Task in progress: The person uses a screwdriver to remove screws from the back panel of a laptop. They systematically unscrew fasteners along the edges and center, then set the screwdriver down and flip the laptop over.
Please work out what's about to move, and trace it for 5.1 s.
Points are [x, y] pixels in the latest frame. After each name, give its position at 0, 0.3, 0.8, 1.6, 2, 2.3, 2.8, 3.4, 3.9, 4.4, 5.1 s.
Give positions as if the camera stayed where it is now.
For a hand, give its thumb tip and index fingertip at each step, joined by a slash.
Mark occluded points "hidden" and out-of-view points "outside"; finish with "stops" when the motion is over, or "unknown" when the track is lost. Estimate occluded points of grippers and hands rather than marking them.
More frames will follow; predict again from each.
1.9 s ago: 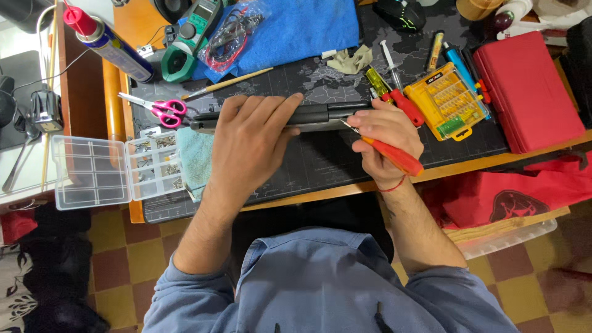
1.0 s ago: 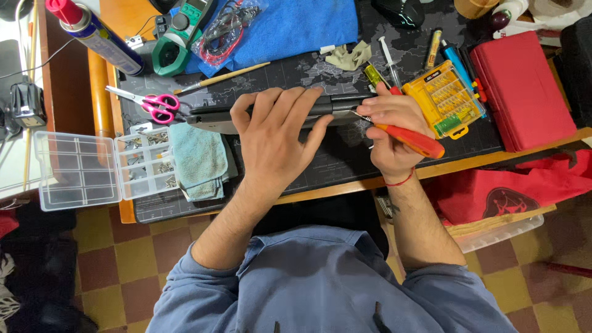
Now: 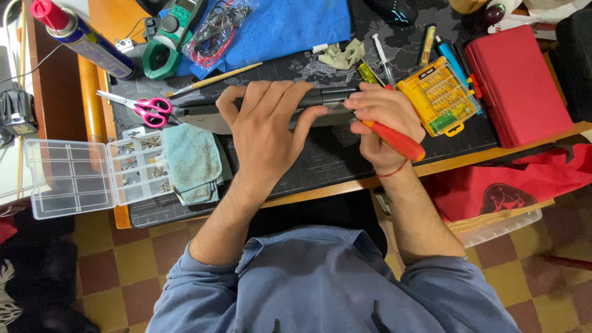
red-orange screwdriver: [388, 137] [386, 139] [380, 128] [370, 137] [351, 153] [351, 153] [369, 121] [381, 133] [383, 126] [383, 118] [383, 111]
left hand: [325, 105]/[310, 83] [326, 105]/[312, 84] [321, 108]/[307, 86] [321, 102]/[308, 83] [321, 102]/[308, 84] [321, 101]/[310, 81] [324, 101]/[308, 79] [320, 104]/[312, 85] [323, 98]/[329, 95] [324, 92]/[327, 90] [318, 99]/[323, 97]
right hand: [343, 121]/[352, 115] [340, 123]/[348, 115] [339, 125]/[347, 113] [333, 127]/[340, 113] [320, 126]/[329, 117] [319, 128]/[326, 119] [328, 111]/[336, 103] [342, 119]/[351, 106] [347, 116]/[354, 105] [346, 108]/[352, 98] [344, 108]/[353, 96]

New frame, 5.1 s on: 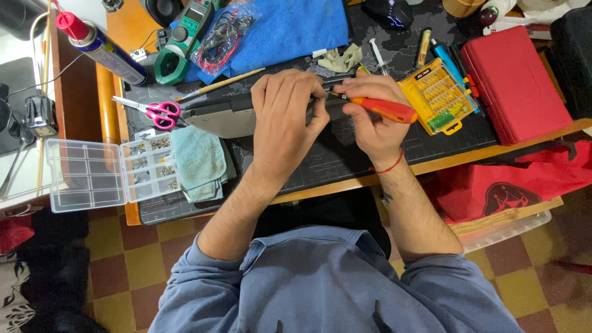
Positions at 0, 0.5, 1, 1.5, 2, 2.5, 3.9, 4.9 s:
gray and black laptop: [276, 105] [274, 104] [273, 104] [271, 101] [271, 97] [272, 95] [274, 93] [269, 92]
red-orange screwdriver: [376, 105] [377, 94] [383, 90] [374, 104] [328, 125] [307, 137] [318, 134] [327, 133]
left hand: [315, 97]/[319, 94] [311, 90]/[315, 89] [311, 88]/[311, 87] [313, 91]/[316, 94] [304, 85]/[307, 91] [309, 97]/[304, 108] [311, 86]/[306, 61] [304, 78]/[301, 53]
right hand: [339, 104]/[348, 93] [346, 93]/[350, 83] [363, 88]/[356, 80] [354, 118]/[352, 110] [321, 141]/[320, 127] [308, 147]/[312, 132] [364, 122]/[368, 122] [326, 137]/[323, 131]

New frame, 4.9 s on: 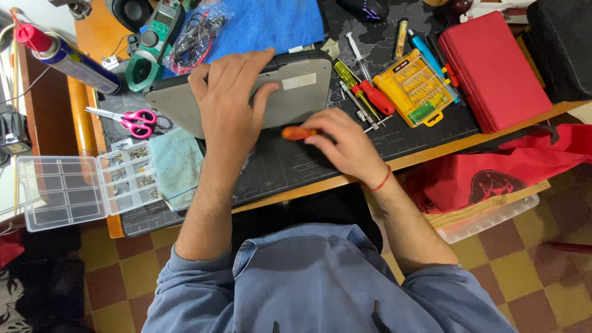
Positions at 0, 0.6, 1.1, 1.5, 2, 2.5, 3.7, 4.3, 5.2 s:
gray and black laptop: [240, 94] [241, 102] [238, 105] [238, 106] [239, 105] stops
red-orange screwdriver: [303, 133] [341, 106] [337, 113] [343, 116] [348, 86] [343, 72] [337, 140] [349, 113] [339, 120]
left hand: [276, 79]/[269, 52] [281, 85]/[275, 68] [284, 91]/[280, 74] [292, 94]/[279, 76] [292, 93]/[281, 76] [295, 97]/[284, 81] [287, 93]/[284, 89] [289, 94]/[284, 87] [291, 94]/[280, 78]
right hand: [305, 137]/[302, 130] [326, 109]/[347, 96] [323, 110]/[341, 104] [328, 112]/[348, 106] [328, 88]/[344, 77] [326, 84]/[337, 68] [317, 128]/[332, 129] [330, 113]/[345, 105] [313, 109]/[314, 102]

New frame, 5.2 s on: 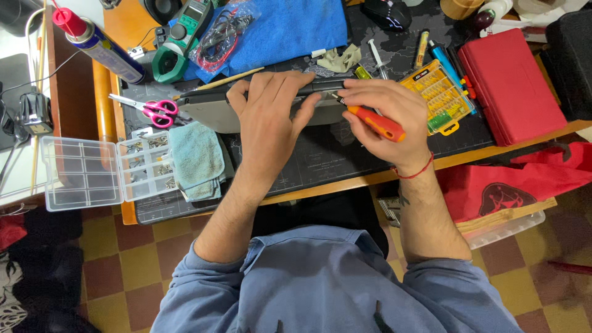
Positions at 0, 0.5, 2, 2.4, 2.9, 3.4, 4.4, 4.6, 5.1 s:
red-orange screwdriver: [372, 119] [376, 112] [372, 117] [355, 142] [350, 149] [362, 130] [350, 127] [359, 115] [346, 73]
left hand: [320, 93]/[311, 77] [321, 97]/[311, 78] [318, 93]/[313, 84] [319, 91]/[311, 82] [320, 86]/[311, 79] [320, 91]/[312, 80] [316, 99]/[311, 79] [315, 100]/[311, 80] [315, 104]/[311, 82]
right hand: [341, 109]/[344, 102] [342, 106]/[350, 98] [338, 112]/[341, 106] [332, 114]/[328, 111] [328, 120]/[325, 114] [336, 113]/[330, 108] [324, 113]/[321, 106] [331, 109]/[329, 103] [331, 93]/[329, 86]

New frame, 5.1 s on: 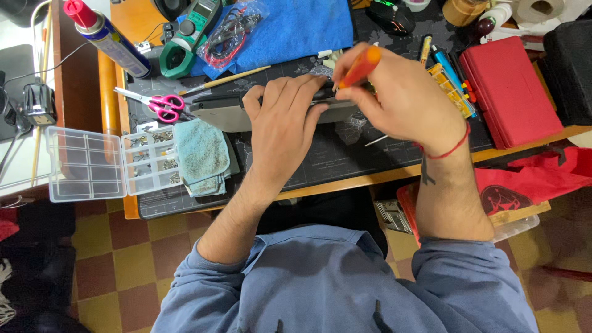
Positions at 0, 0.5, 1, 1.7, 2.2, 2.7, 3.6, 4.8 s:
red-orange screwdriver: [358, 71] [354, 59] [352, 57] [348, 45] [382, 87] [357, 110] [357, 75] [357, 73]
left hand: [325, 101]/[322, 79] [325, 102]/[322, 82] [324, 104]/[322, 80] [300, 109]/[313, 87] [290, 86]/[289, 83] [298, 88]/[290, 77] [296, 87]/[288, 80] [299, 89]/[287, 82]
right hand: [342, 90]/[340, 83] [339, 86]/[339, 76] [342, 85]/[338, 82] [337, 75]/[335, 69] [346, 94]/[345, 85] [327, 102]/[326, 97] [331, 88]/[333, 86] [333, 89]/[333, 89]

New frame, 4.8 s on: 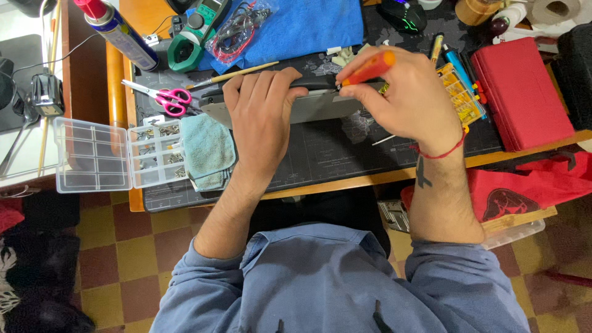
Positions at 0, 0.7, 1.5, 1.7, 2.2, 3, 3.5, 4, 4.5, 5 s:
red-orange screwdriver: [368, 70] [359, 101] [353, 116] [352, 123] [372, 91] [375, 91] [353, 92] [338, 96] [342, 99] [360, 83]
left hand: [308, 86]/[296, 78] [309, 78]/[295, 72] [306, 78]/[293, 71] [306, 76]/[292, 69] [307, 77]/[295, 71] [302, 76]/[293, 73] [300, 87]/[298, 70] [286, 85]/[290, 69] [270, 75]/[264, 70] [269, 77]/[264, 73]
right hand: [344, 86]/[343, 86] [336, 94]/[334, 85] [334, 99]/[328, 93] [332, 97]/[327, 95] [341, 89]/[341, 82] [341, 94]/[343, 85] [325, 91]/[326, 87] [319, 92]/[314, 82] [321, 86]/[315, 80] [328, 83]/[328, 75]

